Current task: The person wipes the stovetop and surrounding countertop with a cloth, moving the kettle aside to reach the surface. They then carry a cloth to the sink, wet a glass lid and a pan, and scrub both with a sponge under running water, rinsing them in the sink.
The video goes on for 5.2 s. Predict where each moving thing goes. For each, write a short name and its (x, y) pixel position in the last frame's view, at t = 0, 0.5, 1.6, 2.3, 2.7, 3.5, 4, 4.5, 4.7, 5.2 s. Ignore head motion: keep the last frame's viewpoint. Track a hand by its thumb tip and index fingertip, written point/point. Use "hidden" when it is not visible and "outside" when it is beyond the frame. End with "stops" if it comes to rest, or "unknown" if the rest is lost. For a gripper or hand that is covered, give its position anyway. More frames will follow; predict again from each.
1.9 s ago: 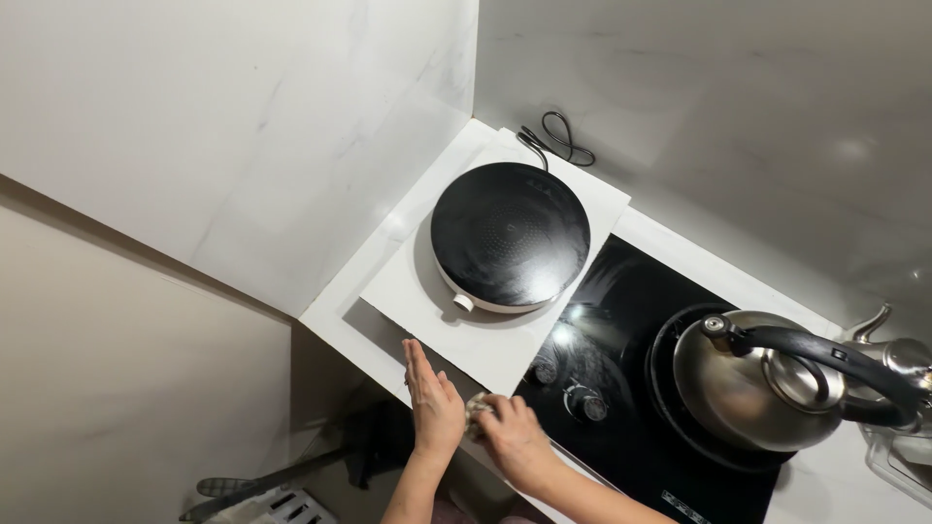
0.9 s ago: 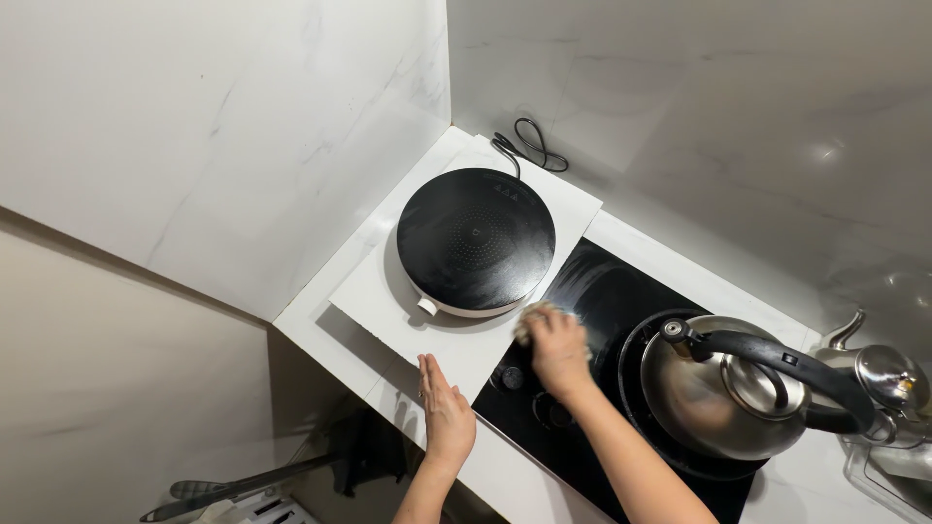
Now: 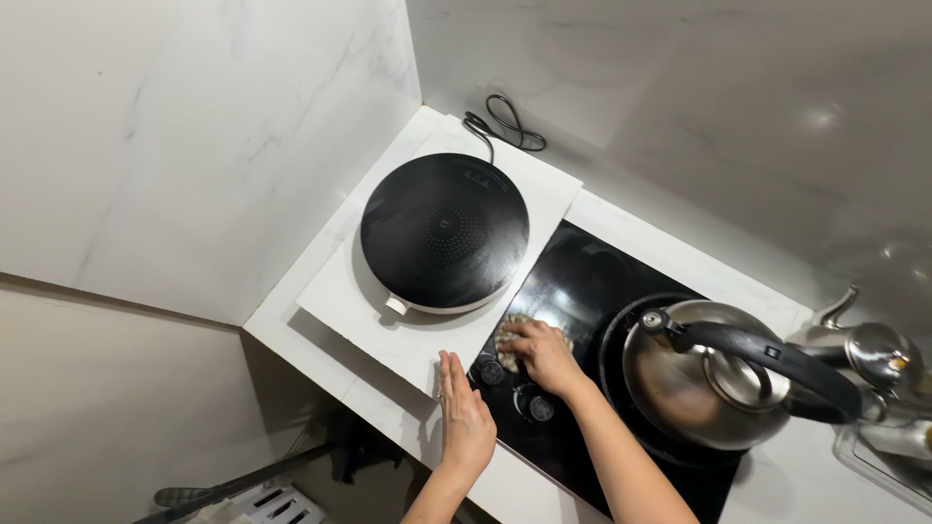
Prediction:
striped beige cloth: (518, 339) (562, 306) (570, 453) (673, 481) (707, 499) (801, 390) (760, 322) (734, 303) (750, 286) (684, 269)
left hand: (476, 396)/(449, 356) (493, 427)/(462, 391) (507, 459)/(474, 417) (617, 496)/(590, 450) (655, 512)/(627, 467) (746, 519)/(727, 471) (735, 495)/(719, 446) (758, 495)/(730, 444) (756, 472)/(734, 438) (757, 473)/(741, 448)
right hand: (532, 354)/(510, 342) (561, 326)/(554, 298) (573, 480)/(550, 447) (667, 494)/(658, 463) (697, 515)/(684, 487) (798, 405)/(794, 378) (750, 351)/(743, 325) (735, 323)/(729, 300) (747, 298)/(756, 275) (693, 282)/(675, 265)

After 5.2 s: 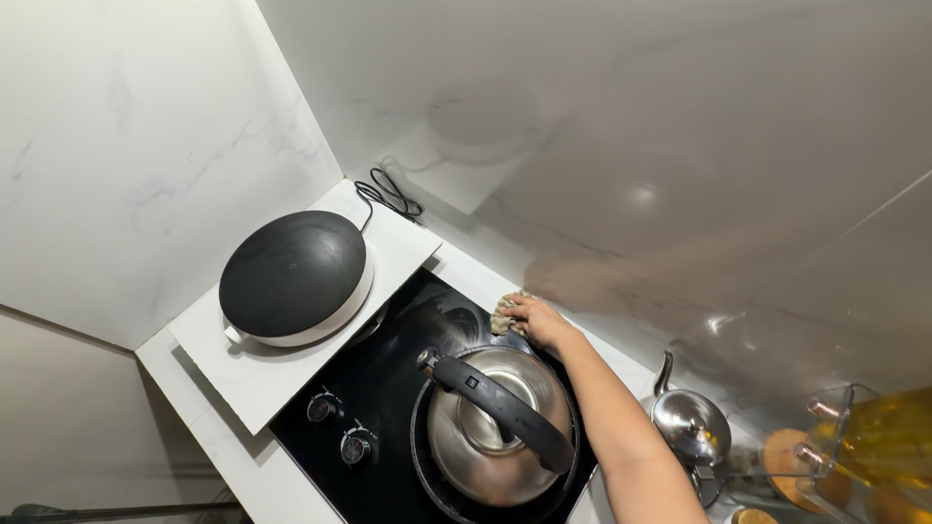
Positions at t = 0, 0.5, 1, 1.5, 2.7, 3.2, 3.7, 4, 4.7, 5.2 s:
striped beige cloth: (510, 313) (547, 337) (561, 358) (563, 384) (494, 518) (509, 499) outside outside outside outside
left hand: outside/(498, 497) outside/(513, 506) outside/(554, 493) (605, 458)/(596, 419) outside outside outside outside outside outside
right hand: (518, 327)/(502, 309) (543, 349)/(545, 332) (540, 381)/(545, 354) (550, 409)/(546, 384) outside/(494, 515) (517, 516)/(516, 490) outside outside outside outside

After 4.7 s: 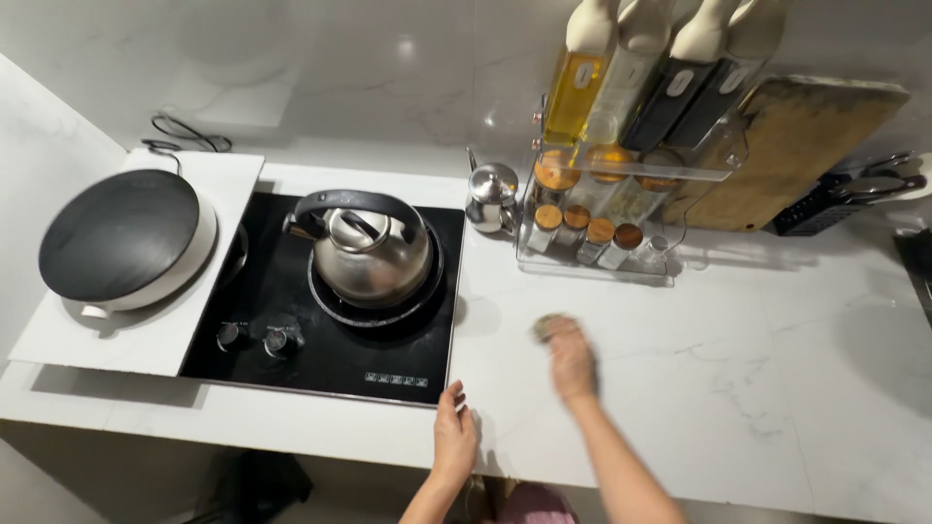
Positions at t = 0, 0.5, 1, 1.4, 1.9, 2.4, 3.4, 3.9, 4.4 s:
striped beige cloth: (553, 330) (584, 419) (776, 456) (855, 461) outside outside outside outside outside
left hand: (464, 407)/(456, 382) (551, 410)/(540, 381) (717, 490)/(721, 455) (786, 486)/(794, 457) (902, 506)/(919, 482) outside outside outside outside
right hand: (560, 338)/(549, 328) (566, 440)/(554, 409) (753, 467)/(747, 434) (826, 473)/(825, 439) outside outside outside outside outside

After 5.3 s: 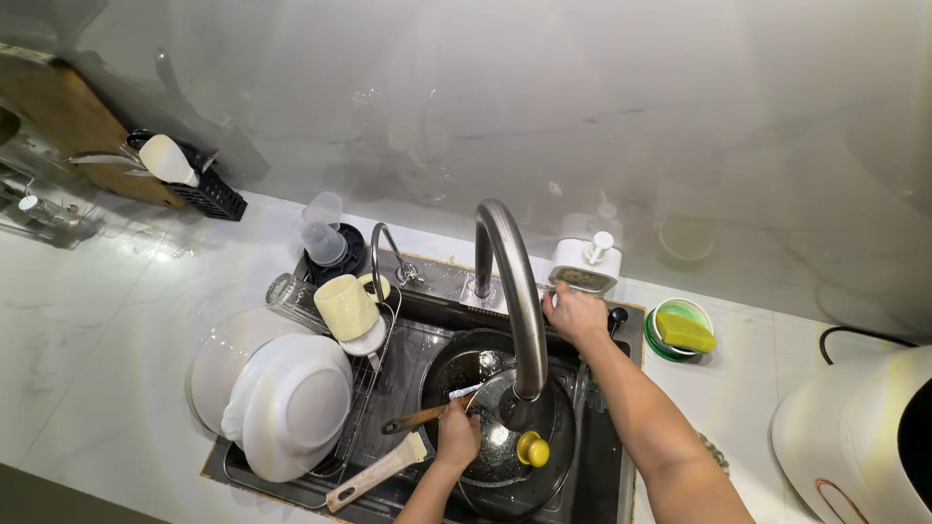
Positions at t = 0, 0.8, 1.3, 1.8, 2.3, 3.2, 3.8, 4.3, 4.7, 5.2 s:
glass lid with yellow knob: (513, 441) (496, 433) (523, 443) (522, 410) (512, 421) (480, 405) (452, 408) (481, 402) (483, 391) (507, 393)
steel gooseneck faucet: (505, 255) (501, 256) (501, 256) (501, 256) (501, 256) (429, 254) (446, 242) stops
left hand: (477, 412)/(463, 394) (432, 385)/(439, 397) (449, 398)/(471, 410) (464, 457)/(468, 400) (461, 484)/(451, 413) (426, 476)/(424, 417) (416, 468)/(405, 416) (419, 483)/(407, 414) (436, 455)/(426, 400) (476, 426)/(470, 396)
right hand: (545, 297)/(562, 293) (555, 369)/(567, 354) (548, 453)/(568, 446) (540, 498)/(553, 438) (509, 408)/(510, 381) (412, 435)/(417, 389) (393, 443)/(398, 393) (424, 387)/(424, 361) (497, 467)/(474, 449) (545, 434)/(539, 426)

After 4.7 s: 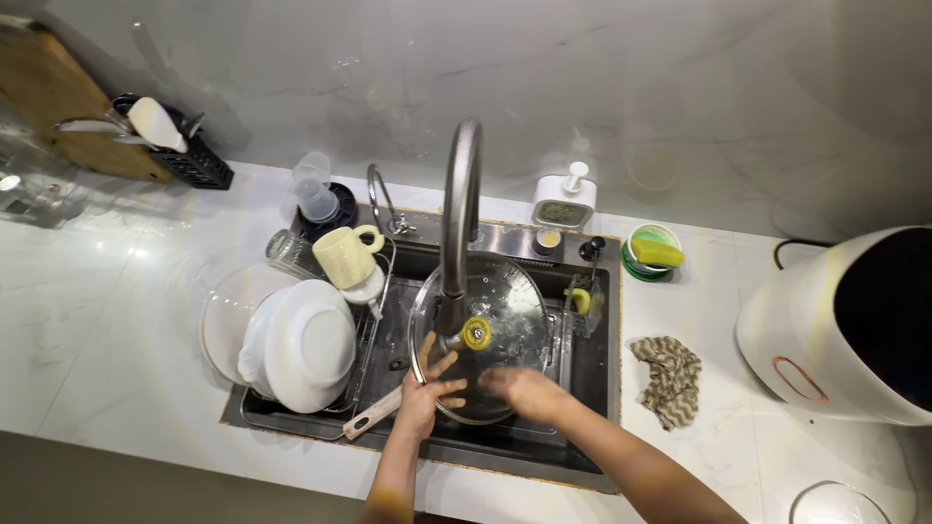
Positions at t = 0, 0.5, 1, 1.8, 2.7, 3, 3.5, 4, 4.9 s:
glass lid with yellow knob: (478, 336) (508, 332) (535, 337) (544, 337) (538, 342) (523, 344) (522, 357) (519, 355) (485, 343)
yellow-green sponge: (657, 252) (657, 252) (646, 241) (639, 231) (513, 330) (543, 314) (520, 318) (519, 306) (520, 348)
left hand: (444, 387)/(429, 342) (479, 358)/(471, 332) (507, 358)/(494, 336) (513, 359)/(502, 334) (496, 350)/(486, 333) (482, 353)/(477, 337) (471, 356)/(470, 343) (474, 351)/(474, 343) (452, 341)/(450, 331)
right hand: (501, 392)/(478, 379) (542, 358)/(535, 351) (645, 255)/(650, 233) (630, 236)/(630, 235) (517, 361)/(525, 327) (540, 331)/(552, 297) (517, 343)/(517, 307) (516, 324)/(528, 292) (517, 353)/(531, 343)

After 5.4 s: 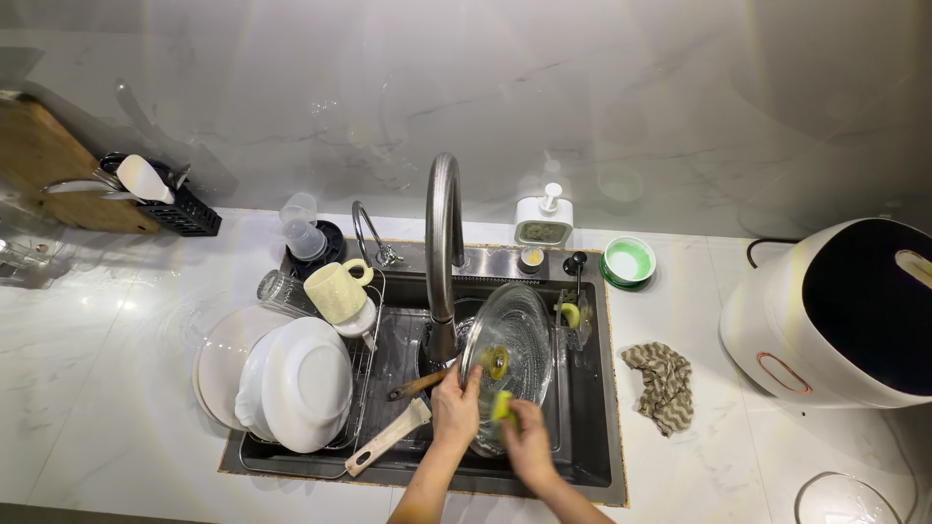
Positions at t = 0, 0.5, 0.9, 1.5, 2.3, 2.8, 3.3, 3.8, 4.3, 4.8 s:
glass lid with yellow knob: (505, 367) (503, 375) (509, 394) (509, 397) (516, 398) stops
yellow-green sponge: (502, 408) (484, 383) (520, 321) (499, 331) hidden hidden hidden hidden hidden (541, 317)
left hand: (479, 365)/(472, 356) (478, 366)/(475, 358) (482, 386)/(477, 365) (480, 388)/(479, 359) (479, 387)/(478, 377) (483, 384)/(483, 369) (485, 383)/(484, 364) (486, 387)/(485, 377) stops
right hand: (504, 420)/(508, 399) (489, 396)/(485, 377) (516, 348)/(512, 335) (500, 360)/(500, 358) (502, 370)/(498, 367) (522, 345)/(521, 341) (528, 331)/(524, 329) (517, 346)/(516, 344) (524, 342)/(516, 343) (532, 330)/(520, 322)

